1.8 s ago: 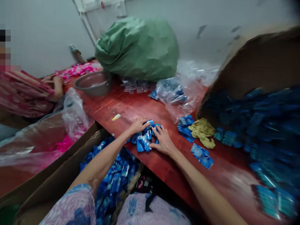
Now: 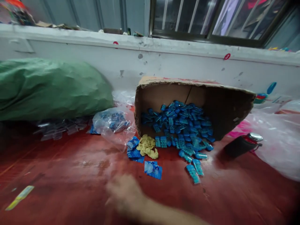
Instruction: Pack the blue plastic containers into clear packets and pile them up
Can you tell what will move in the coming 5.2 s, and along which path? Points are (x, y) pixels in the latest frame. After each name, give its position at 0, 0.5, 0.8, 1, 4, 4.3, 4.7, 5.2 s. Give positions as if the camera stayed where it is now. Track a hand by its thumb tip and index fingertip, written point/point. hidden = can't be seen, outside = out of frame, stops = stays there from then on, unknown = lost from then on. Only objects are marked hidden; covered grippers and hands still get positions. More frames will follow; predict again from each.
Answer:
blue printed plastic packet: hidden hidden hidden hidden hidden (181, 166) (185, 174) (173, 168)
blue printed plastic packet: (153, 169) (153, 169) (150, 162) (154, 167) hidden (152, 168) stops
bunch of blue plastic containers: hidden hidden hidden hidden (161, 133) (178, 148) (187, 153) (207, 165)

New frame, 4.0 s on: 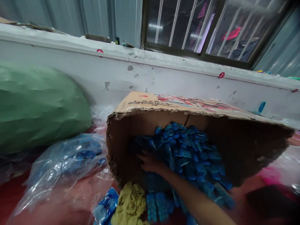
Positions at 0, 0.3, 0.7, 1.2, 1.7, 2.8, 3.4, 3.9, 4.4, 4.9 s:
bunch of blue plastic containers: (155, 172) (183, 205) outside outside outside stops
right hand: (142, 165)/(137, 155) (170, 185)/(159, 175) outside/(148, 216) outside outside outside unknown

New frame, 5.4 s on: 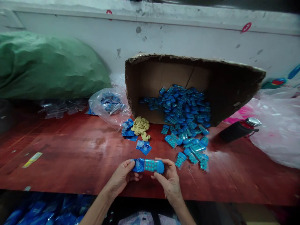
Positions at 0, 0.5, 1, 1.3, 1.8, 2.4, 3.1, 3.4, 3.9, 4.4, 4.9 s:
blue printed plastic packet: (139, 165) (138, 164) (143, 168) (146, 168) (140, 164) (138, 163) (140, 164) (137, 166) (139, 165) (139, 165) (144, 171)
blue plastic container: (154, 166) (158, 161) (163, 158) (163, 158) (158, 157) (150, 165) (150, 168) (147, 173) (146, 170) (144, 171) (147, 176)
left hand: (136, 162)/(137, 168) (136, 160)/(137, 165) (141, 163)/(142, 169) (145, 165)/(144, 169) (138, 162)/(138, 167) (137, 160)/(137, 164) (139, 161)/(138, 162) (139, 161)/(138, 164) (142, 164)/(143, 162) (141, 164)/(143, 164) (146, 172)/(150, 170)
right hand: (156, 173)/(162, 162) (160, 168)/(163, 158) (150, 168)/(149, 156) (152, 170)/(149, 155) (159, 159)/(158, 152) (153, 167)/(150, 159) (150, 168)/(149, 162) (150, 175)/(148, 162) (147, 174)/(148, 164) (145, 181)/(146, 167) (146, 190)/(145, 161)

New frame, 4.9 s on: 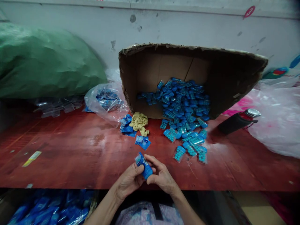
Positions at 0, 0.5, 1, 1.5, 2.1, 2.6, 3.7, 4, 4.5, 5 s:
blue printed plastic packet: (143, 165) (143, 164) (140, 164) (79, 147) stops
blue printed plastic packet: hidden hidden hidden (144, 144) (144, 143) (145, 152) (145, 160) (143, 160) (140, 159) (139, 157)
blue plastic container: (146, 170) (147, 166) (143, 166) (81, 147) stops
blue plastic container: (179, 153) (179, 153) (179, 153) (179, 153) (179, 153) (179, 153) (179, 153) (178, 154) (160, 158) (156, 154)
left hand: (145, 166)/(149, 164) (146, 163)/(151, 162) (143, 165)/(147, 165) (105, 162)/(110, 159) (139, 145)/(139, 138) (140, 155)/(137, 147) (146, 158)/(145, 161) (140, 157)/(140, 163) (139, 159)/(138, 164) (138, 157)/(138, 162)
right hand: (144, 183)/(143, 156) (147, 172)/(148, 154) (145, 170)/(143, 156) (147, 147)/(145, 142) (146, 136)/(145, 132) (148, 154)/(143, 151) (151, 154)/(149, 163) (177, 152)/(174, 144) (162, 151)/(164, 150) (159, 155)/(158, 149)

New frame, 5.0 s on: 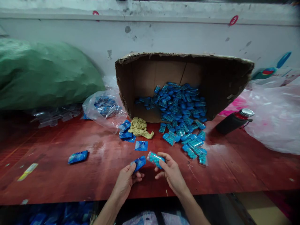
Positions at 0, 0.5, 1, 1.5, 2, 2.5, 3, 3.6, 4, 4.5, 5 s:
blue printed plastic packet: (139, 163) (138, 165) (136, 164) (137, 165) (138, 164) (138, 162) (141, 165) (144, 170) stops
blue plastic container: (156, 159) (151, 164) (151, 165) (151, 166) (148, 166) (146, 165) (145, 168) (146, 176) (150, 175) (150, 173) (150, 172)
left hand: (138, 163)/(139, 169) (135, 161)/(138, 166) (133, 159)/(136, 162) (134, 161)/(136, 163) (134, 159)/(136, 160) (140, 160)/(140, 161) (141, 161)/(141, 161) (145, 167)/(149, 165) stops
right hand: (159, 159)/(158, 154) (154, 166)/(152, 159) (153, 168)/(150, 162) (154, 167)/(151, 160) (148, 170)/(148, 162) (147, 169)/(147, 160) (150, 169)/(148, 164) (147, 191)/(145, 159) (151, 185)/(148, 158) (152, 181)/(149, 157) (152, 177)/(148, 159)

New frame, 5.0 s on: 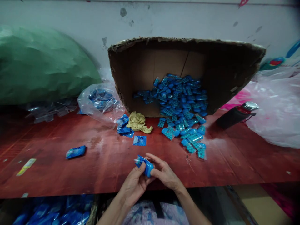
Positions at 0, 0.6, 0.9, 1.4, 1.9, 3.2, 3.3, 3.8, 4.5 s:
blue printed plastic packet: (144, 165) (146, 159) (152, 155) (156, 149) (148, 160) (86, 149) stops
blue printed plastic packet: (140, 141) (140, 141) (140, 141) (140, 141) (140, 141) (138, 141) (138, 140) (140, 140) (142, 153)
blue plastic container: (147, 167) (148, 161) (153, 157) (157, 152) (150, 162) (88, 149) stops
left hand: (145, 163)/(148, 160) (133, 153)/(134, 149) (145, 125)/(141, 116) (148, 142)/(147, 142) (147, 159)/(150, 154) (127, 156)/(128, 154) (131, 153)/(130, 151) (135, 149)/(131, 147) (143, 152)/(142, 153)
right hand: (150, 172)/(145, 154) (152, 163)/(152, 158) (157, 159)/(157, 154) (160, 157)/(161, 151) (152, 170)/(154, 149) (142, 141)/(141, 140) (142, 140)/(141, 142) (143, 142)/(142, 142) (143, 152)/(146, 156)

